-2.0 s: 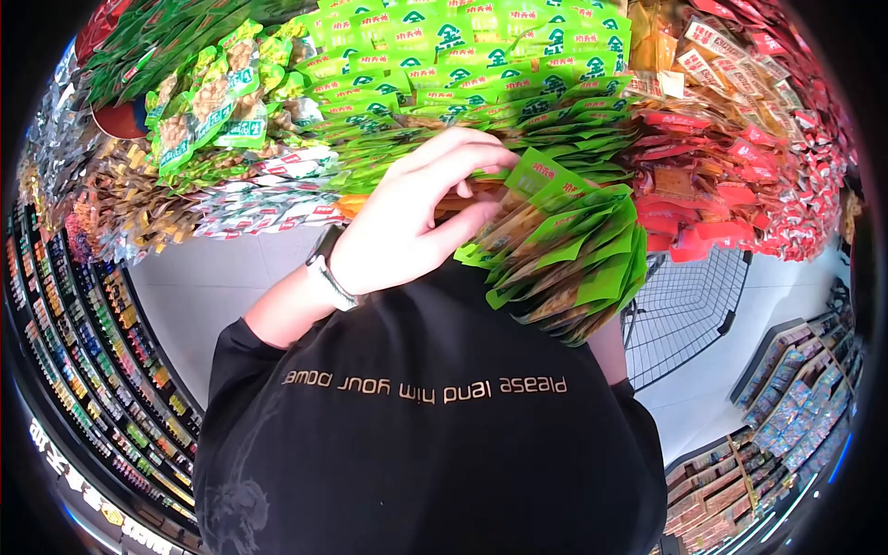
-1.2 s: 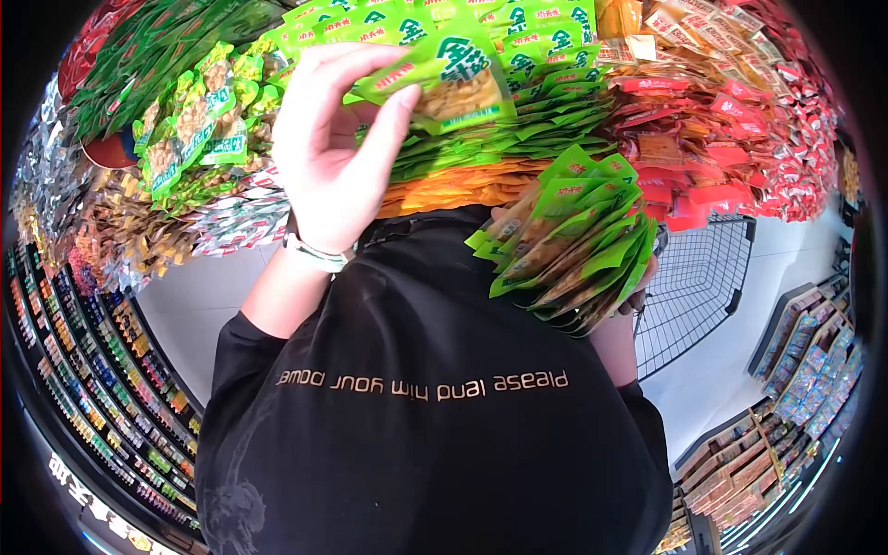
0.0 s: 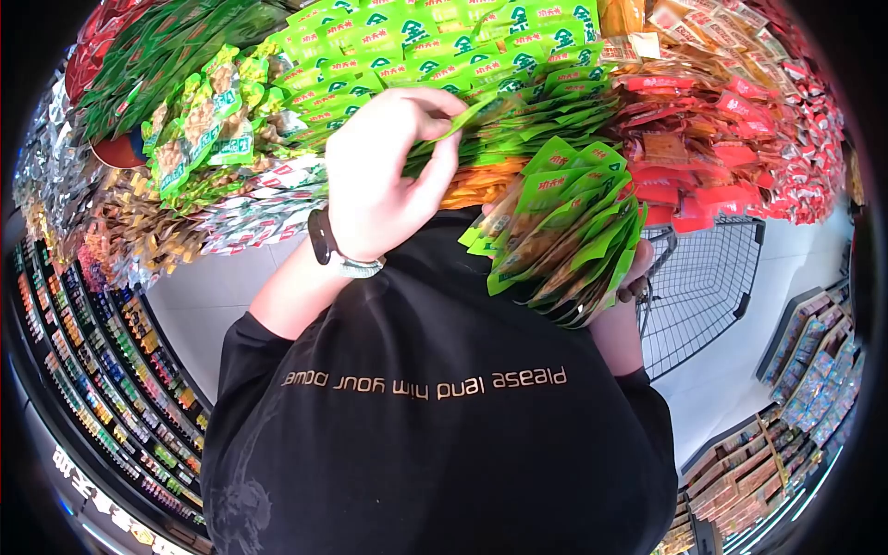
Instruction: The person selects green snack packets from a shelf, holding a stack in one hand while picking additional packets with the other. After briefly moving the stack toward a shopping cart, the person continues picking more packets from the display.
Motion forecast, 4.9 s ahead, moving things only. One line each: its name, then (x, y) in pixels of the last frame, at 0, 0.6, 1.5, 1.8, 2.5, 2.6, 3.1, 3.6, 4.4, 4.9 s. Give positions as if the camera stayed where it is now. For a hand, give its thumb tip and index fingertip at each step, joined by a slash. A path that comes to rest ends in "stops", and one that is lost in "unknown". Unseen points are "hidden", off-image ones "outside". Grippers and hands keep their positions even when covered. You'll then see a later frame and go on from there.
green snack packet: (469, 115) (468, 117) (484, 127) hidden hidden hidden hidden hidden hidden hidden
green snack packet: hidden hidden hidden hidden (474, 215) (426, 208) (374, 122) (406, 130) (411, 132) (416, 136)
left hand: (453, 133)/(441, 129) (458, 126)/(466, 116) (496, 146)/(489, 124) (475, 145)/(476, 109) (462, 249)/(422, 233) (405, 237)/(368, 227) (353, 144)/(321, 124) (396, 148)/(415, 127) (406, 152)/(422, 134) (426, 152)/(429, 133)
right hand: (642, 254)/(575, 185) (635, 245)/(565, 186) (640, 237)/(560, 162) (641, 240)/(561, 159) (635, 260)/(527, 169) (633, 258)/(546, 171) (627, 250)/(558, 174) (624, 253)/(565, 196) (628, 247)/(565, 181) (625, 248)/(563, 179)

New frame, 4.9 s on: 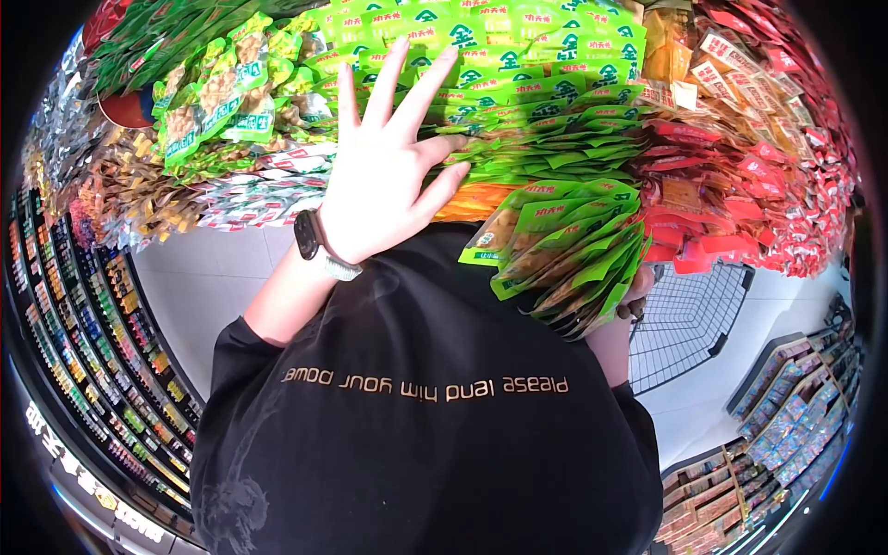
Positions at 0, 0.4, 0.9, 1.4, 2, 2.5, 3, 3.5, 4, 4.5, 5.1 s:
stack of green snack packets: (569, 253) (570, 250) (563, 251) (570, 249) (571, 246) (570, 249) (568, 252) (572, 197) (453, 185) (330, 204) (324, 219)
green snack packet: (490, 236) (491, 232) (481, 226) (370, 137) (395, 141) (414, 144) hidden hidden hidden hidden hidden
green snack packet: hidden hidden hidden hidden hidden hidden hidden (557, 273) (667, 203) (533, 192) (472, 94)
left hand: (456, 163)/(461, 144) (459, 159)/(461, 141) (430, 206)/(445, 170) (363, 151)/(334, 122) (396, 149)/(414, 134) (441, 151)/(437, 134) (432, 202)/(443, 161) (528, 296)/(561, 167) (398, 198)/(433, 113) (283, 228)/(326, 172) (276, 243)/(321, 178)
right hand: (629, 284)/(581, 209) (638, 284)/(589, 200) (638, 289)/(576, 217) (644, 271)/(548, 183) (648, 273)/(550, 176) unknown

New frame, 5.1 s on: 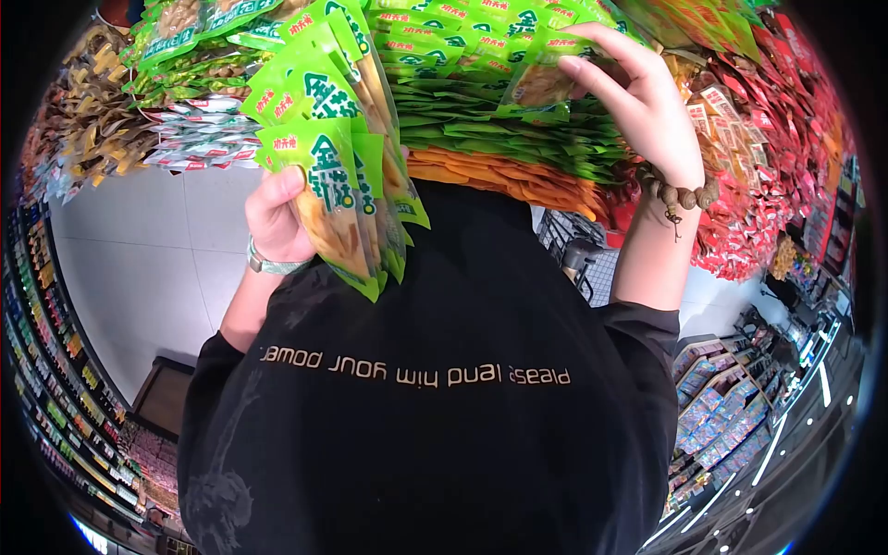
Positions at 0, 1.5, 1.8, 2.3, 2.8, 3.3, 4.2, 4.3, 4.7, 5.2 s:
stack of green snack packets: (337, 160) (334, 140) (333, 128) (329, 137) (353, 151) (318, 152) (327, 124) (323, 123) (290, 115) (299, 118)
green snack packet: (544, 75) (503, 130) (499, 123) hidden hidden hidden hidden hidden hidden hidden
green snack packet: hidden (412, 96) (409, 93) (401, 114) (436, 153) (596, 40) (450, 43) (449, 46) (443, 49) (435, 53)
left hand: (278, 178)/(334, 115) (260, 150)/(345, 105) (236, 143)/(326, 96) (225, 126)/(313, 89) (259, 147)/(336, 105) (248, 155)/(332, 100) (268, 136)/(325, 77) (259, 133)/(323, 74) (208, 126)/(309, 68) (219, 112)/(299, 46)
right hand: (561, 70)/(547, 40) (524, 151)/(517, 127) (494, 158)/(505, 127) (475, 158)/(501, 121) (453, 172)/(480, 98) (622, 55)/(625, 30) (489, 64)/(468, 45) (489, 65)/(466, 44) (477, 73)/(457, 49) (478, 74)/(446, 50)

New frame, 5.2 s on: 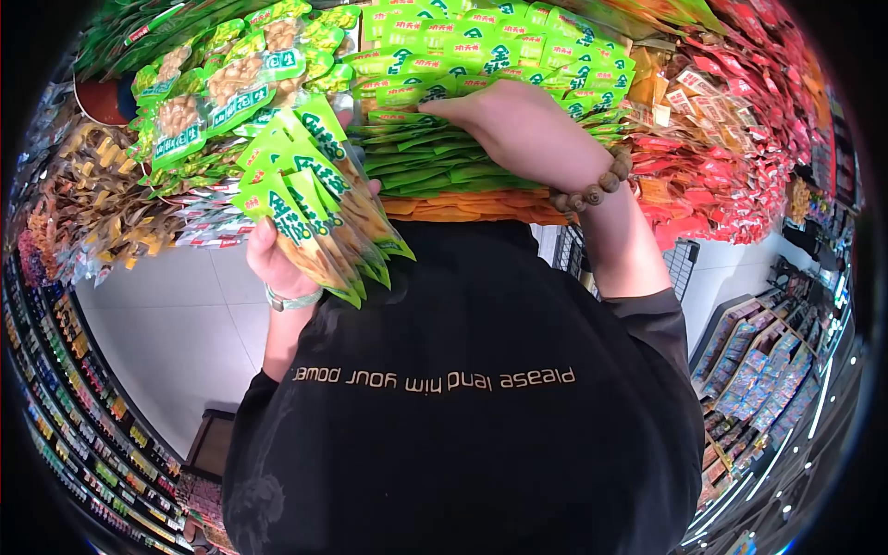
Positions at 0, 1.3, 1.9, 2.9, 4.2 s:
stack of green snack packets: (319, 198) (366, 215) (330, 203) (344, 208) (370, 213)
green snack packet: hidden (460, 183) (525, 118) (453, 131) hidden
left hand: (250, 210)/(300, 128) (298, 240)/(348, 173) (272, 227)/(301, 177) (282, 230)/(313, 175) (309, 235)/(353, 169)
right hand: (466, 121)/(433, 104) (497, 171)/(494, 135) (576, 121)/(558, 107) (474, 153)/(453, 129) (433, 182)/(422, 149)

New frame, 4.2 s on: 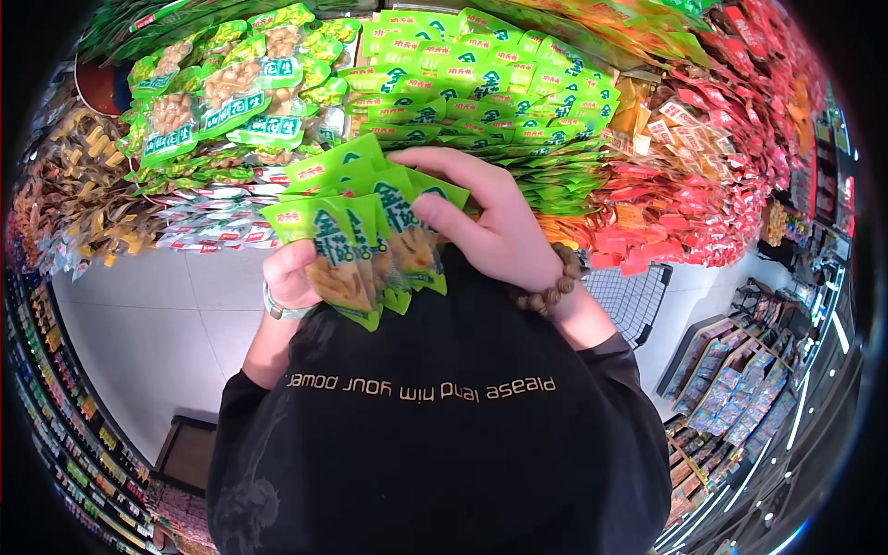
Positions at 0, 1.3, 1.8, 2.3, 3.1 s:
stack of green snack packets: (354, 229) (352, 222) (354, 232) (313, 235) (326, 241)
green snack packet: (423, 222) (432, 82) (438, 109) (434, 115) (447, 123)
left hand: (293, 247)/(339, 184) (302, 234)/(338, 178) (294, 239)/(331, 185) (252, 241)/(300, 183) (262, 237)/(314, 189)
right hand: (419, 203)/(410, 170) (461, 67)/(430, 44) (463, 116)/(450, 104) (451, 130)/(441, 117) (482, 139)/(460, 126)

